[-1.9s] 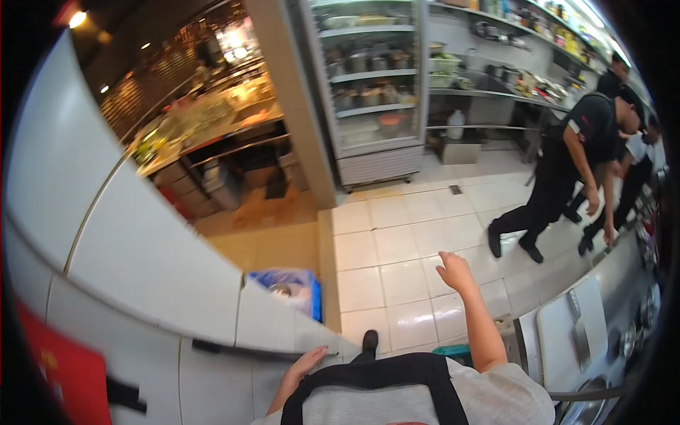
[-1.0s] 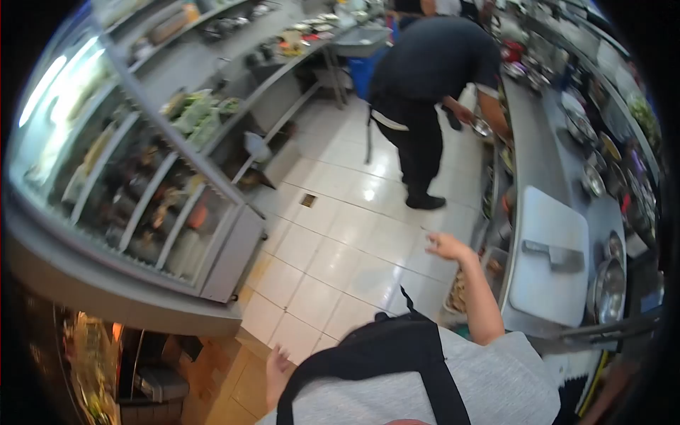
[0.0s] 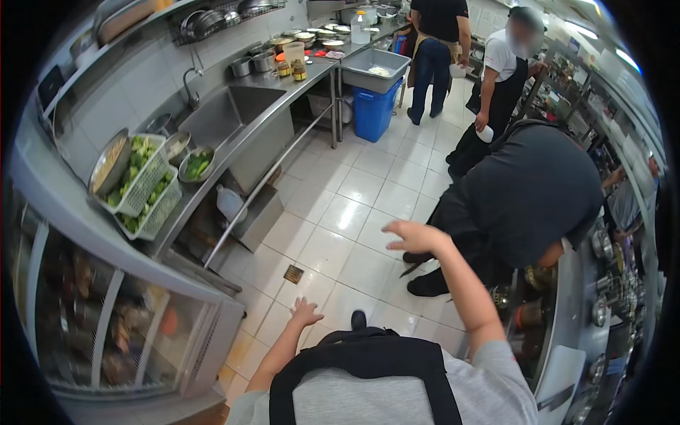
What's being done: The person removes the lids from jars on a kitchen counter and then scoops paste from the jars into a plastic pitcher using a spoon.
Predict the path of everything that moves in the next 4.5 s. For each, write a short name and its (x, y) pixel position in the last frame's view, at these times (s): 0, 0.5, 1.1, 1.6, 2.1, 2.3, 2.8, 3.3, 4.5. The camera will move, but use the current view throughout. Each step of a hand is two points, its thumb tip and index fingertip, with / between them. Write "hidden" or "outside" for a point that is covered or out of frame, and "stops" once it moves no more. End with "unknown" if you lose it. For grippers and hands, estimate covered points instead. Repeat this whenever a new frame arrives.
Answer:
left hand: (324, 316)/(316, 303) (275, 240)/(266, 239) (301, 150)/(298, 148) (323, 134)/(319, 135) (317, 117)/(311, 123) (313, 142)/(307, 145) (318, 121)/(313, 127) stops
right hand: (387, 244)/(383, 226) (322, 57)/(322, 57) (262, 48)/(255, 48) (305, 36)/(300, 36) (327, 29)/(323, 30) (327, 27)/(322, 27) (342, 49)/(337, 48) (346, 54)/(343, 53) (328, 57)/(318, 55)

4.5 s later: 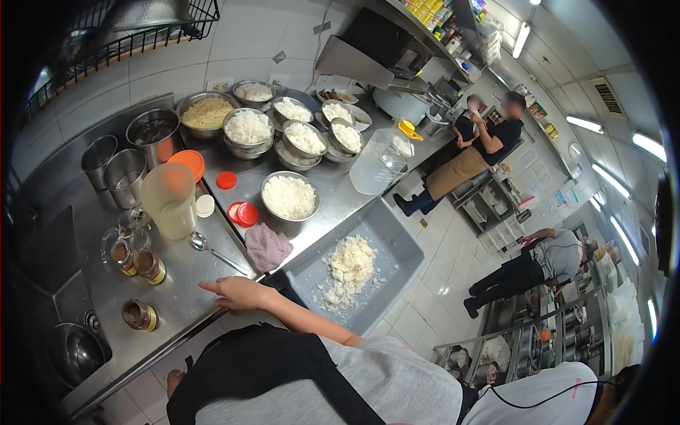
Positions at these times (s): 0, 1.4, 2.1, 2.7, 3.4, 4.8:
left hand: (185, 370)/(177, 367) (203, 356)/(200, 356) (212, 330)/(208, 327) (217, 354)/(212, 348) (259, 340)/(257, 333) (120, 335)/(99, 329)
right hand: (219, 300)/(200, 277) (213, 291)/(206, 263) (214, 307)/(204, 292) (359, 421)/(360, 423) (299, 347)/(300, 345) (199, 284)/(200, 256)

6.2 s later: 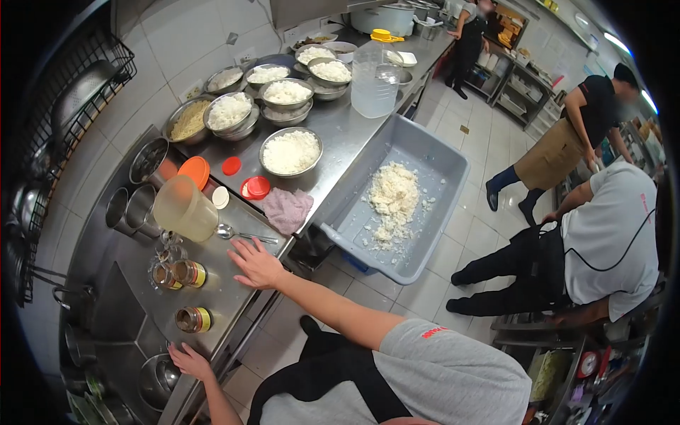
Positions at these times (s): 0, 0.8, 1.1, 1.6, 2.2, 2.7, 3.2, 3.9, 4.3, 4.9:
glass paste jar with yellow label: (193, 320) (193, 320) (193, 320) (193, 320) (193, 320) (193, 320) (194, 320) (179, 314) (144, 308) (110, 287)
left hand: (182, 342)/(171, 342) (183, 342)/(171, 341) (183, 342)/(172, 342) (180, 339)/(167, 338) (180, 346)/(168, 346) (183, 342)/(172, 342) (208, 318)/(183, 321) (187, 318)/(163, 312) (155, 312)/(131, 307) (120, 292)/(104, 291)
right hand: (236, 275)/(232, 248) (237, 275)/(232, 249) (237, 277)/(232, 251) (235, 274)/(227, 248) (237, 276)/(226, 254) (236, 275)/(228, 251) (239, 268)/(231, 245) (244, 234)/(236, 222) (257, 229)/(246, 218) (255, 223)/(246, 211)

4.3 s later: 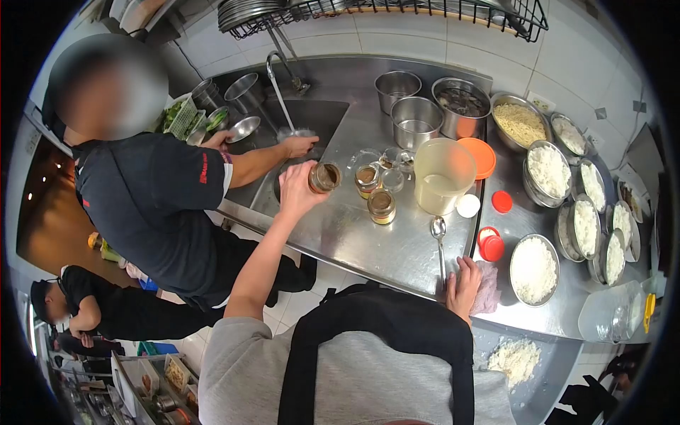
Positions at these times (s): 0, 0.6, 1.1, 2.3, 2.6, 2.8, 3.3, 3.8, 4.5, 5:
glass paste jar with yellow label: (323, 177) (322, 119) (321, 105) (326, 100) (325, 99) (325, 109) (390, 102) (431, 126) (437, 136) (438, 138)
metal spoon: (441, 248) (441, 248) (441, 248) (441, 248) (441, 248) (441, 248) (434, 246) (473, 162) (451, 150) (455, 141)
left hand: (325, 189)/(315, 162) (324, 132)/(313, 113) (317, 113)/(314, 93) (315, 105)/(325, 89) (327, 110)/(316, 95) (333, 114)/(319, 106) (392, 117)/(388, 87) (424, 137)/(432, 107) (426, 138)/(441, 115) (425, 140)/(446, 119)

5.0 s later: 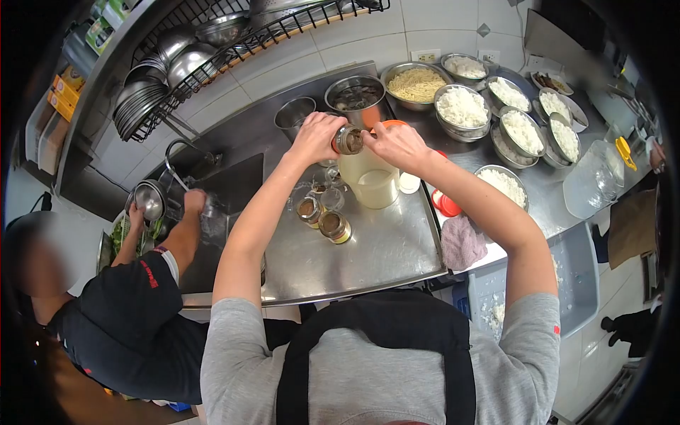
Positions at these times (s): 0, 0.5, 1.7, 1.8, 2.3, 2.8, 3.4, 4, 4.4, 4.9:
metal spoon: (363, 135) hidden (384, 170) (383, 169) (379, 167) (372, 139) (373, 163) (389, 171) (379, 168) (383, 167)
left hand: (338, 149)/(345, 121) (342, 142)/(354, 119) (336, 140)/(351, 116) (337, 139)/(352, 116) (335, 134)/(349, 117) (343, 145)/(358, 120) (344, 141)/(358, 118) (334, 130)/(350, 109) (338, 133)/(353, 108) (339, 127)/(354, 111)
right hand: (380, 143)/(373, 131) (385, 143)/(376, 138) (409, 186)/(398, 170) (409, 187)/(396, 170) (408, 186)/(395, 168) (386, 148)/(381, 135) (382, 166)/(373, 163) (414, 186)/(402, 172) (405, 189)/(399, 178) (408, 185)/(397, 173)

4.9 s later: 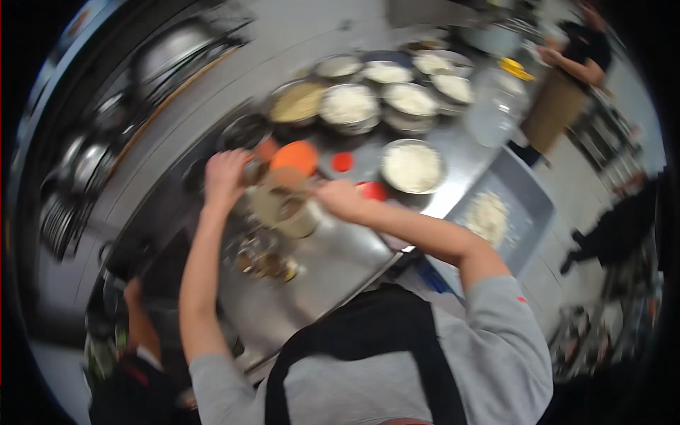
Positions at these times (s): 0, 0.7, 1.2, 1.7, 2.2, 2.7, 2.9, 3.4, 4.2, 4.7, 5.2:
glass paste jar with yellow label: (253, 170) (247, 170) (254, 172) (258, 173) (242, 176) (241, 174) (242, 175) (260, 180) (238, 176) (241, 177) (258, 174)
metal spoon: (295, 191) (287, 182) (267, 173) (278, 193) (288, 193) (291, 198) (290, 194) (277, 174) (286, 189) (293, 198) (283, 183)
left hand: (240, 173)/(248, 152) (242, 179)/(242, 151) (252, 181)/(248, 153) (256, 180)/(250, 151) (240, 182)/(231, 156) (239, 182)/(229, 155) (238, 181)/(230, 154) (249, 185)/(254, 160) (235, 186)/(227, 157) (236, 187)/(229, 158) (249, 178)/(251, 153)
right hand: (325, 197)/(310, 191) (307, 183)/(306, 179) (287, 173)/(280, 162) (284, 191)/(275, 189) (311, 196)/(301, 190) (324, 198)/(307, 190) (324, 198)/(311, 191) (300, 174)/(287, 164) (308, 195)/(299, 188) (329, 202)/(307, 191) (311, 186)/(296, 177)

